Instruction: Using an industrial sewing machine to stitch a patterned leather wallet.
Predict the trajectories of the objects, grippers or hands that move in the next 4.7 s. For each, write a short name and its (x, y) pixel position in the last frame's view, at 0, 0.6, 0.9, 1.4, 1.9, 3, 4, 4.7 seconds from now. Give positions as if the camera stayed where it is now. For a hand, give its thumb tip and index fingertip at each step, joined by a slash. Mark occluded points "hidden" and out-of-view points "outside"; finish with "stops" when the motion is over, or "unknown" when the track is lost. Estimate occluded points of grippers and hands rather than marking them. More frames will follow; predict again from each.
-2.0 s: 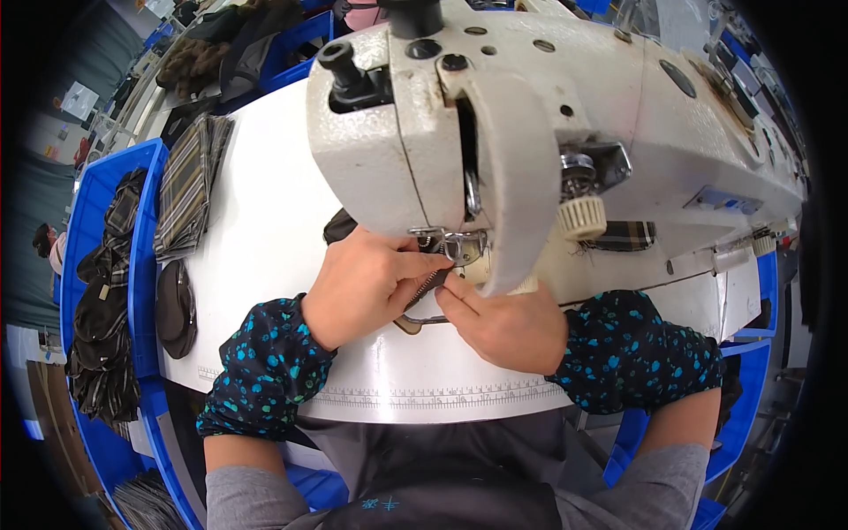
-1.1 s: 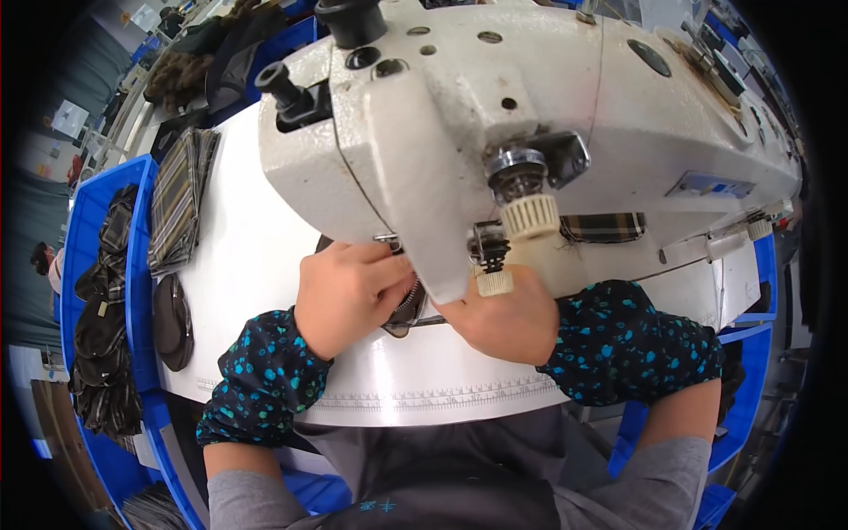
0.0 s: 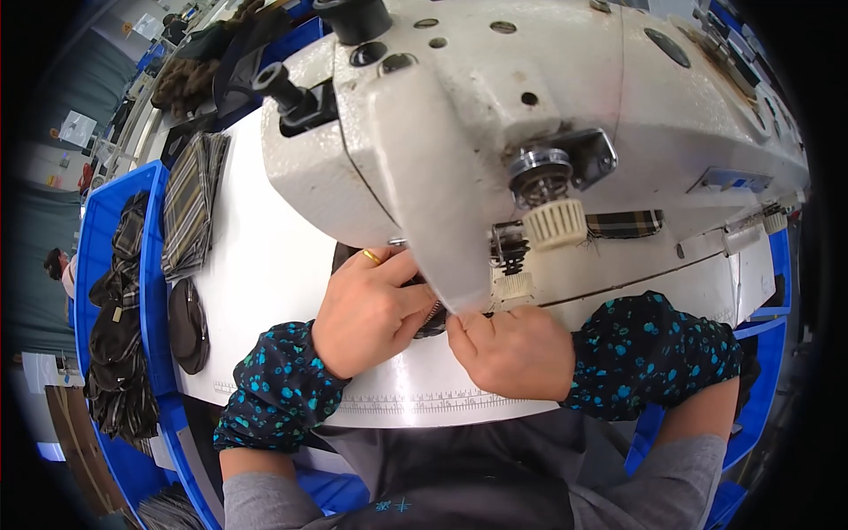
dark plaid zippered wallet: (398, 285) (414, 278) (371, 278) (385, 259) (377, 257) (391, 265) (400, 273) (417, 301)
left hand: (423, 306)/(439, 292) (423, 269)/(427, 253) (380, 252)/(381, 239) (402, 282)/(411, 270) (418, 308)/(416, 298) (432, 306)/(448, 289) (441, 288)/(442, 269) (438, 285)/(445, 267)
right hand: (475, 342)/(463, 314) (475, 307)/(470, 293) (478, 312)/(486, 314) (471, 304)/(445, 272) (476, 309)/(481, 307) (472, 326)/(466, 307) (482, 279)/(465, 260) (492, 291)/(472, 273)

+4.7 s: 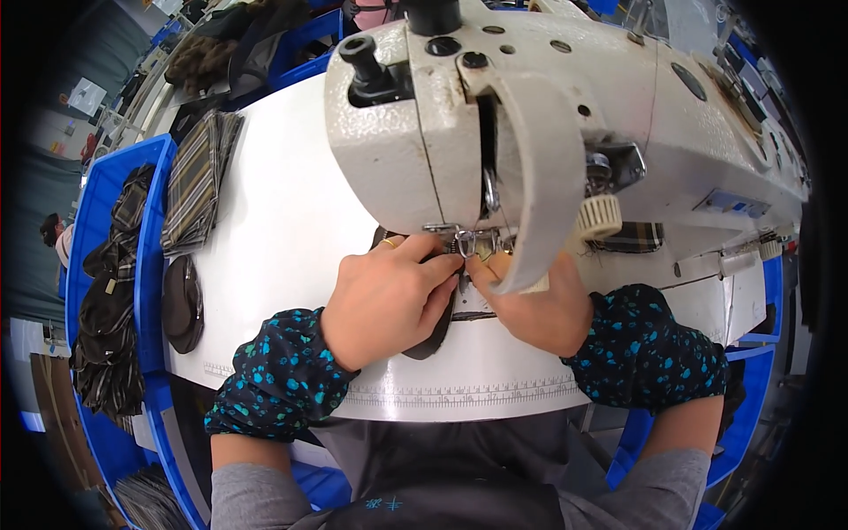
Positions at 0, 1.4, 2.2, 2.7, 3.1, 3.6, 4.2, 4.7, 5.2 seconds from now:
dark plaid zippered wallet: (417, 298) (406, 301) (407, 270) (397, 335) (466, 384) (725, 407) hidden hidden hidden
plaid wallet panel: (627, 235) (627, 235) (627, 235) (627, 235) (627, 235) (627, 235) (612, 215) (421, 341) (403, 313)
left hand: (445, 282)/(452, 265) (431, 280)/(426, 248) (416, 234)/(408, 214) (390, 395)/(406, 392) (446, 441)/(454, 441) (431, 383)/(421, 356) (434, 373)/(424, 353) (334, 334)/(323, 310) (183, 283)/(184, 294)
right hand: (494, 293)/(476, 274) (475, 322)/(460, 297) (479, 281)/(473, 272) (464, 325)/(459, 315) (515, 401)/(513, 389) (742, 423)/(753, 417) (614, 215)/(625, 213) (451, 376)/(425, 345) (417, 355)/(408, 311)

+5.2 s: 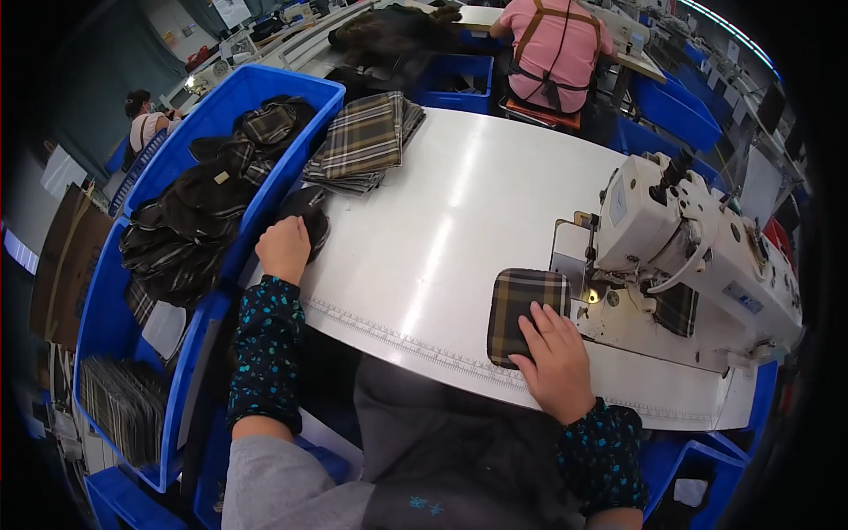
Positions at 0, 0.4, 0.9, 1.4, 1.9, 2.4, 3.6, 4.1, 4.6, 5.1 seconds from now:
dark brown zippered wallet piece: (299, 223) (266, 205) (481, 419) (484, 483) (501, 481) (502, 430) (517, 329) (519, 326) (521, 325) (521, 318)
left hand: (300, 218)/(291, 229) (248, 260)/(239, 243) (426, 430)/(432, 374) (449, 497)/(459, 493) (448, 482)/(464, 473) (483, 409)/(488, 410) (550, 301)/(550, 292) (552, 302)/(555, 295) (551, 297)/(549, 290) (549, 293)/(549, 276)
right hand: (513, 358)/(525, 320) (497, 372)/(501, 335) (476, 429)/(471, 439) (468, 465)/(474, 468) (526, 482)/(533, 483) (517, 434)/(522, 438) (551, 371)/(552, 362) (556, 356)/(553, 342) (557, 356)/(560, 342) (561, 346)/(560, 332)

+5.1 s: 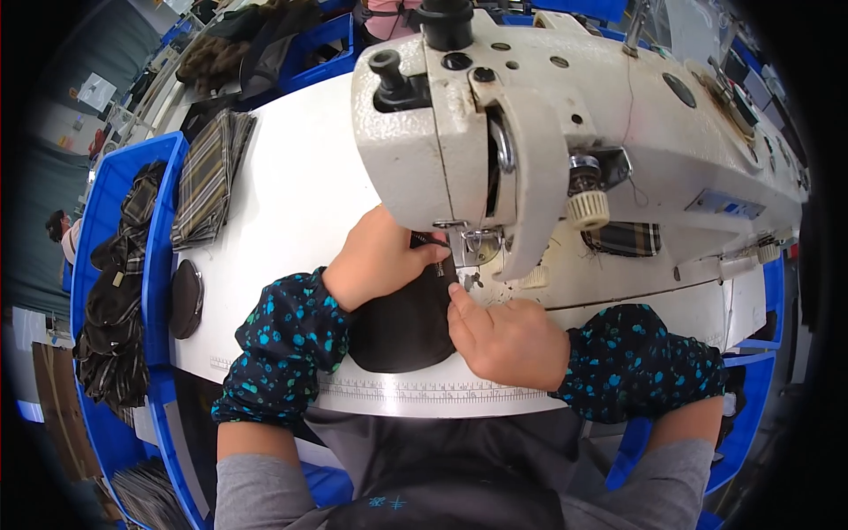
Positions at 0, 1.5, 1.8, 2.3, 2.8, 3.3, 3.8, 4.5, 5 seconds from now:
dark brown zippered wallet piece: (401, 313) (417, 243) (418, 240) (414, 253) (402, 262) (407, 256) (410, 258) (414, 258) (418, 259)
left hand: (440, 262)/(435, 239) (426, 286)/(437, 273) (435, 291)/(427, 279) (447, 289)/(459, 258) (443, 300)/(455, 284) (438, 270)/(443, 252) (451, 262)/(453, 237) (444, 275)/(449, 258) (442, 276)/(448, 257)
right hand: (475, 323)/(467, 308) (492, 285)/(497, 284) (498, 297)/(503, 298) (483, 284)/(483, 277) (472, 332)/(474, 315) (471, 305)/(485, 305) (483, 276)/(475, 267) (490, 317)/(482, 295) (489, 307)/(478, 283)

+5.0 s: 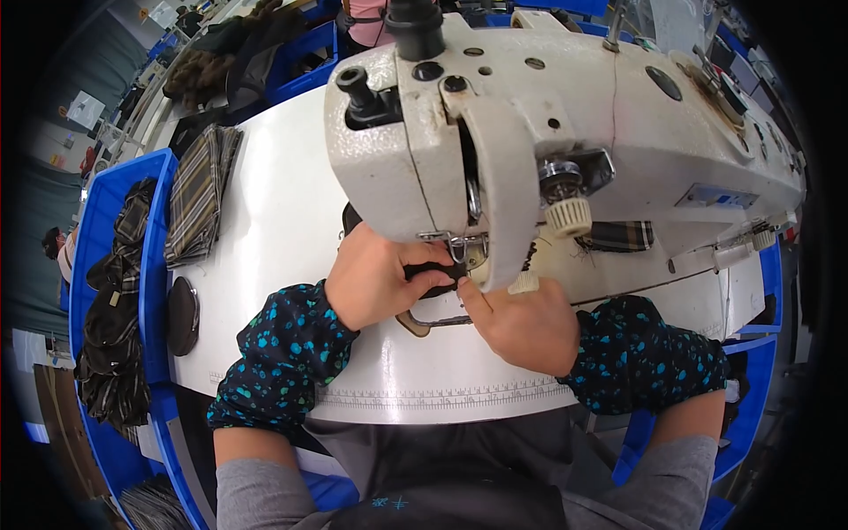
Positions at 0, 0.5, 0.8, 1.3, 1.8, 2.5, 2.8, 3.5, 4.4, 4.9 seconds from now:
dark brown zippered wallet piece: (411, 265) (400, 257) (397, 260) (387, 277) (391, 289) (397, 289) (398, 295) (405, 299) (400, 272) (400, 266)
left hand: (436, 281)/(441, 262) (433, 258)/(431, 226) (432, 253)/(432, 219) (436, 254)/(434, 219) (427, 249)/(426, 219) (436, 255)/(437, 225) (440, 257)/(437, 226) (431, 249)/(426, 224) (426, 311)/(444, 271) (431, 307)/(433, 282)
right hand: (484, 310)/(472, 286) (476, 300)/(478, 298) (478, 298)/(476, 295) (477, 303)/(482, 300) (468, 314)/(440, 288) (476, 299)/(450, 275) (479, 306)/(454, 280) (484, 310)/(481, 305) (472, 296)/(483, 286) (469, 303)/(488, 305)

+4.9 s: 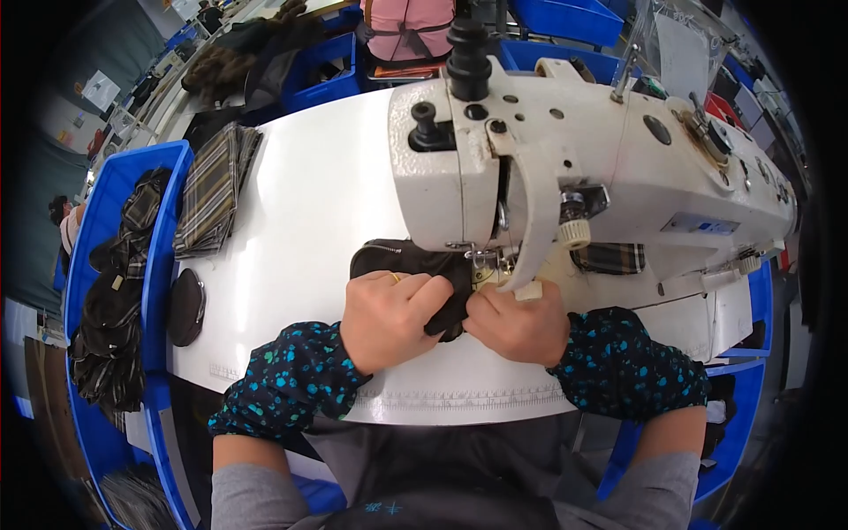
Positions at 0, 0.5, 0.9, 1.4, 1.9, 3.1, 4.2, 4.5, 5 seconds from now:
dark brown zippered wallet piece: (411, 276) (408, 279) (408, 285) (406, 289) (408, 279) (409, 268) (408, 268) (406, 272) (409, 298)
left hand: (437, 317)/(442, 292) (444, 326)/(458, 298) (432, 330)/(448, 311) (433, 339)/(449, 318) (444, 309)/(457, 293) (448, 302)/(454, 283) (447, 271)/(450, 249) (446, 267)/(444, 245) (445, 267)/(444, 243)
right hand: (471, 315)/(489, 317) (478, 327)/(485, 323) (460, 356)/(467, 340) (472, 358)/(477, 349) (479, 334)/(483, 328) (485, 322)/(473, 297) (486, 311)/(471, 281) stops

